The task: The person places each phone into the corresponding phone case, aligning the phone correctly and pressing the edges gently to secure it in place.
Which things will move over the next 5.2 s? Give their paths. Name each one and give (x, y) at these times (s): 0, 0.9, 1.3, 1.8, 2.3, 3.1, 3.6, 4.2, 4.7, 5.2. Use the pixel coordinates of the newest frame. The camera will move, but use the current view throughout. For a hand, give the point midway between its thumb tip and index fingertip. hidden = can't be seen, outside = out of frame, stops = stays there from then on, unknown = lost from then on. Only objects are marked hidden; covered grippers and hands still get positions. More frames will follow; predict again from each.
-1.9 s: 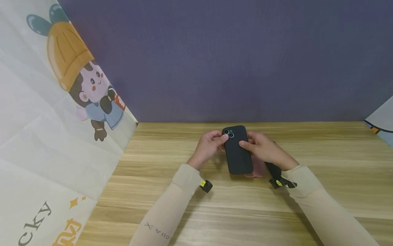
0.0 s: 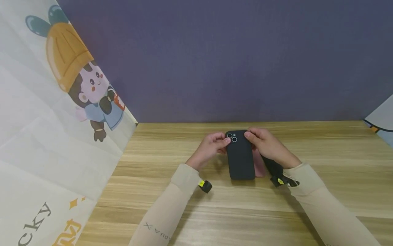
phone in dark navy case: (240, 155) (239, 155) (234, 149) (234, 148) (235, 146) (238, 138) (239, 138) (237, 140) (234, 135) (232, 134)
left hand: (232, 142) (232, 140) (227, 135) (226, 135) (228, 136) (235, 143) (234, 142) (234, 142) (230, 136) (229, 136)
right hand: (247, 137) (246, 136) (241, 144) (241, 145) (242, 143) (247, 137) (247, 136) (247, 139) (241, 140) (242, 142)

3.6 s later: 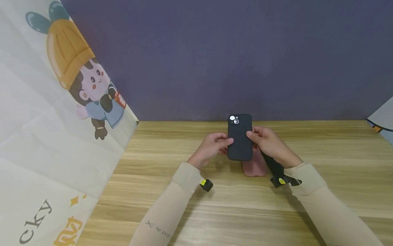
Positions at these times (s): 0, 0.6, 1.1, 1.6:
phone in dark navy case: (240, 137) (238, 139) (235, 134) (233, 133)
left hand: (235, 142) (235, 141) (231, 135) (230, 135)
right hand: (249, 135) (248, 138) (243, 140) (243, 141)

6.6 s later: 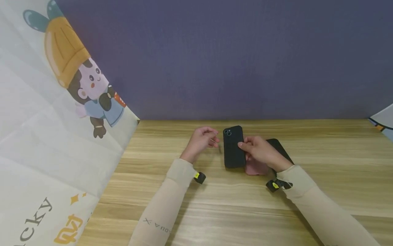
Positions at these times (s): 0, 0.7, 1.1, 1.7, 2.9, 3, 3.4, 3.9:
phone in dark navy case: (234, 147) (232, 154) (231, 157) (229, 157) stops
phone in black case: (279, 156) (279, 156) (279, 156) (279, 156) (279, 156) (273, 162) stops
left hand: (219, 133) (220, 133) (220, 136) (221, 137) (225, 150) stops
right hand: (242, 148) (241, 153) (239, 154) (238, 150) (261, 156) (264, 156) (272, 150) (274, 146)

